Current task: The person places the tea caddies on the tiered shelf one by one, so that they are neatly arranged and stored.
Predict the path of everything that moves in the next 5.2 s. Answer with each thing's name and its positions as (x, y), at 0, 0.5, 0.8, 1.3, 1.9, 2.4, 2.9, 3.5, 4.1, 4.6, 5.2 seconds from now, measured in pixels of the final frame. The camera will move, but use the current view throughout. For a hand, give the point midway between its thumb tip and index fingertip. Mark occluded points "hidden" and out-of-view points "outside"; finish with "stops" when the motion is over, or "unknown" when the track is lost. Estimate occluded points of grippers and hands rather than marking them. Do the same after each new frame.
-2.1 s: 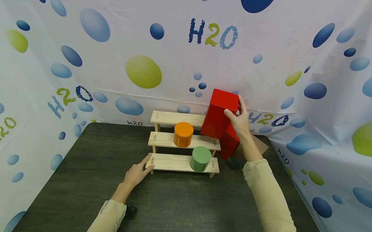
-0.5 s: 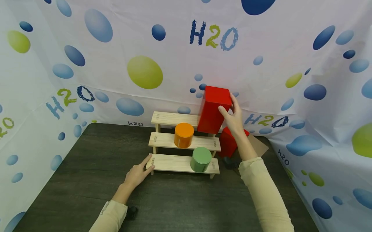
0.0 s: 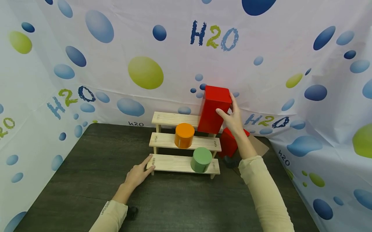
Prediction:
tall red tea tin: (214, 110) (212, 109) (211, 108) (207, 107) (204, 106) (200, 104) (193, 103) (181, 102) (172, 101) (167, 101) (165, 101)
right hand: (224, 100) (222, 100) (220, 100) (216, 99) (212, 97) (208, 98) (201, 97) (190, 95) (181, 96) (175, 95) unknown

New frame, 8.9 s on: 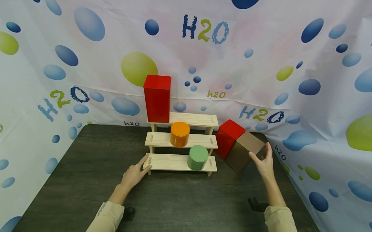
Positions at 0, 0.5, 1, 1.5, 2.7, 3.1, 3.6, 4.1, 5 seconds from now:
tall gold tea tin: (245, 152) (245, 152) (245, 152) (245, 154) (258, 140) (256, 132) (241, 121) (224, 110) (205, 107)
right hand: (260, 147) (258, 148) (258, 148) (258, 149) (277, 132) (276, 121) (261, 109) (242, 99) (218, 94)

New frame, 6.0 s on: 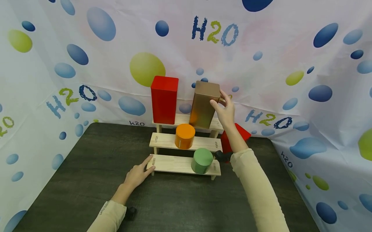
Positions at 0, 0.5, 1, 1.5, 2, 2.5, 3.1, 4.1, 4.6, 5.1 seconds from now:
tall gold tea tin: (204, 105) (200, 104) (195, 102) (191, 102) stops
right hand: (215, 94) (211, 95) (204, 94) (201, 94) (200, 94) (199, 94) (206, 98) (226, 114) (236, 123) (245, 128)

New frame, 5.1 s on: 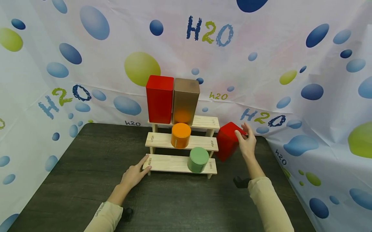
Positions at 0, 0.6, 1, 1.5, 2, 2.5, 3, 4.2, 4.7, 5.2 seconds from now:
tall red tea tin: (229, 141) (229, 141) (229, 141) (230, 143) (231, 144) (233, 145) (240, 138) (247, 118) (235, 113) (221, 110)
right hand: (240, 126) (242, 133) (240, 135) (238, 136) (238, 137) (242, 137) (250, 131) (264, 108) (254, 103) (239, 104)

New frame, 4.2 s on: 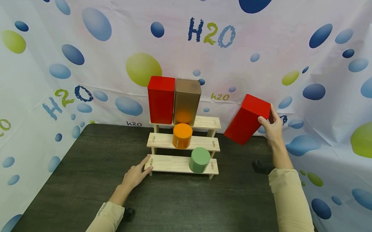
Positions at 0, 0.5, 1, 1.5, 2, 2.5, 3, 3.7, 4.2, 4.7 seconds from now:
tall red tea tin: (248, 119) (238, 115) (224, 116) (220, 113) (218, 111) (215, 108) (214, 108) stops
right hand: (265, 109) (255, 104) (240, 105) (235, 102) (231, 98) (227, 97) (223, 106) stops

